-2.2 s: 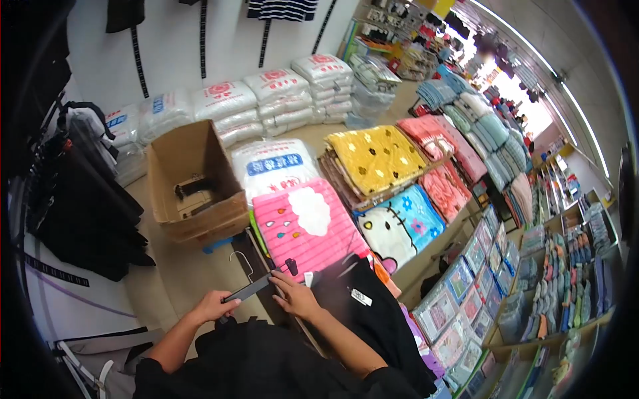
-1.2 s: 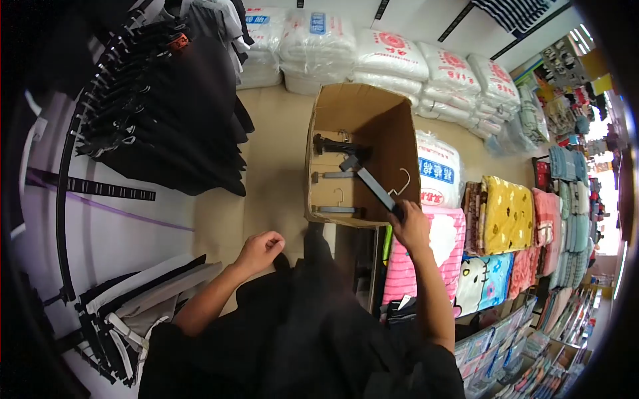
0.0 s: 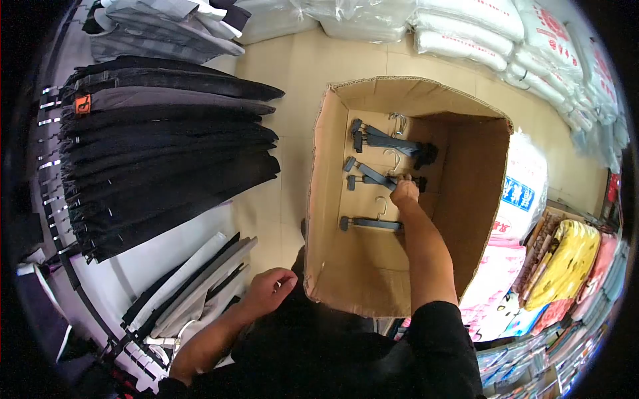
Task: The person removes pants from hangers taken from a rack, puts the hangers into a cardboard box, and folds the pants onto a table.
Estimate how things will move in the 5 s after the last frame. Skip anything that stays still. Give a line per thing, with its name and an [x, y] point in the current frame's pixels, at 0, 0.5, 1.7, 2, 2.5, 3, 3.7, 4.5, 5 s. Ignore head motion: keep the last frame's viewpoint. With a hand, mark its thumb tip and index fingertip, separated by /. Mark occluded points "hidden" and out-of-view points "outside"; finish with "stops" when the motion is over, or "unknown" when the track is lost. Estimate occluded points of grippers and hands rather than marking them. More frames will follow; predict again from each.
dark clip hanger: hidden hidden hidden hidden [88, 239] [79, 246] [108, 308] outside outside
black pants: [180, 209] [180, 209] [180, 209] [180, 209] [180, 209] [157, 200] [187, 239] [314, 357] [351, 388]
left hand: [294, 282]/[294, 278] [268, 283]/[269, 281] [276, 283]/[274, 279] [249, 287]/[248, 280] [106, 263]/[107, 254] [78, 257]/[78, 253] [111, 325]/[104, 308] outside outside
right hand: [396, 189]/[400, 179] [393, 222]/[395, 217] [388, 196]/[390, 183] [360, 231]/[366, 230] [240, 291]/[249, 286] [209, 308]/[215, 302] [119, 340]/[114, 333] outside outside

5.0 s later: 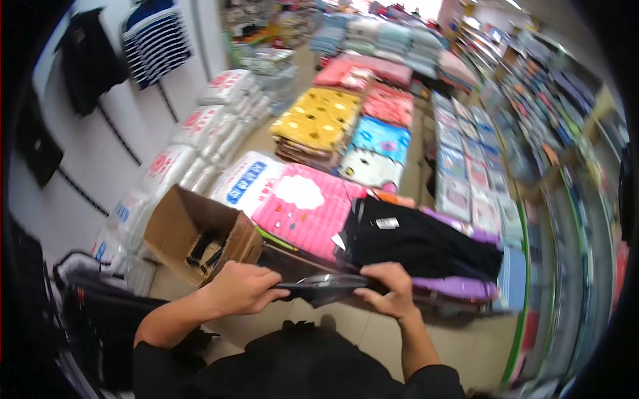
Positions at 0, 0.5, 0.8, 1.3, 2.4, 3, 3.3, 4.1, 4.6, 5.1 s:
dark clip hanger: [324, 285] [475, 314] [501, 276] [459, 255] [428, 190] [419, 183] [495, 167] [398, 190] [418, 169] [367, 219]
black pants: [321, 295] [458, 329] [482, 305] [434, 292] [442, 238] [430, 236] [506, 213] [423, 234] [429, 222] [416, 242]
left hand: [285, 295]/[271, 287] [451, 314]/[446, 304] [488, 289]/[480, 290] [449, 262]/[443, 258] [424, 196]/[421, 200] [417, 189]/[416, 194] [492, 174]/[487, 181] [400, 191]/[400, 197] [416, 177]/[417, 183] [366, 223]/[367, 229]
right hand: [360, 290]/[368, 274] [427, 353]/[419, 353] [443, 348]/[429, 332] [474, 325]/[466, 313] [479, 239]/[480, 239] [473, 235]/[474, 235] [544, 226]/[542, 222] [459, 225]/[456, 231] [460, 243]/[457, 246] [445, 247]/[444, 249]

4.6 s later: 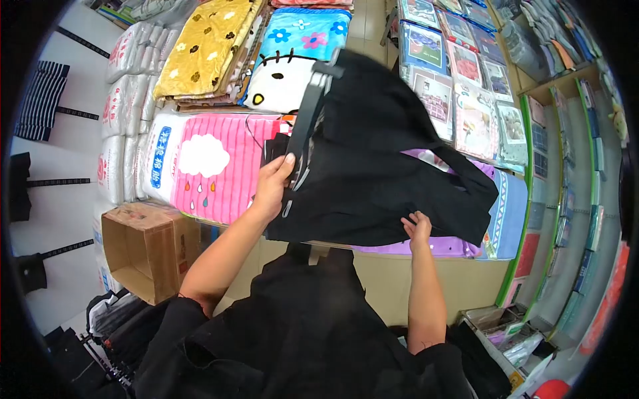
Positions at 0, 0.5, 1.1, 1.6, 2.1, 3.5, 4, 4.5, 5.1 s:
dark clip hanger: [305, 125] [270, 185] [271, 181] [277, 192] [275, 191] [270, 206] [243, 249] [202, 319] [177, 352]
black pants: [371, 170] [359, 190] [345, 188] [343, 192] [341, 192] [335, 190] stops
left hand: [291, 156]/[298, 165] [266, 198]/[272, 204] [267, 211]/[263, 205] [268, 219]/[262, 211] [267, 221]/[262, 211] [262, 240]/[255, 240] [236, 271]/[223, 257] [211, 337]/[214, 334] [174, 357]/[185, 357]
right hand: [418, 211]/[415, 211] [391, 220]/[391, 221] [296, 188]/[304, 195] [282, 159]/[302, 170] [282, 163]/[299, 172] [278, 174]/[295, 186] [263, 223]/[277, 237] [201, 301]/[200, 296] [175, 342]/[167, 342]

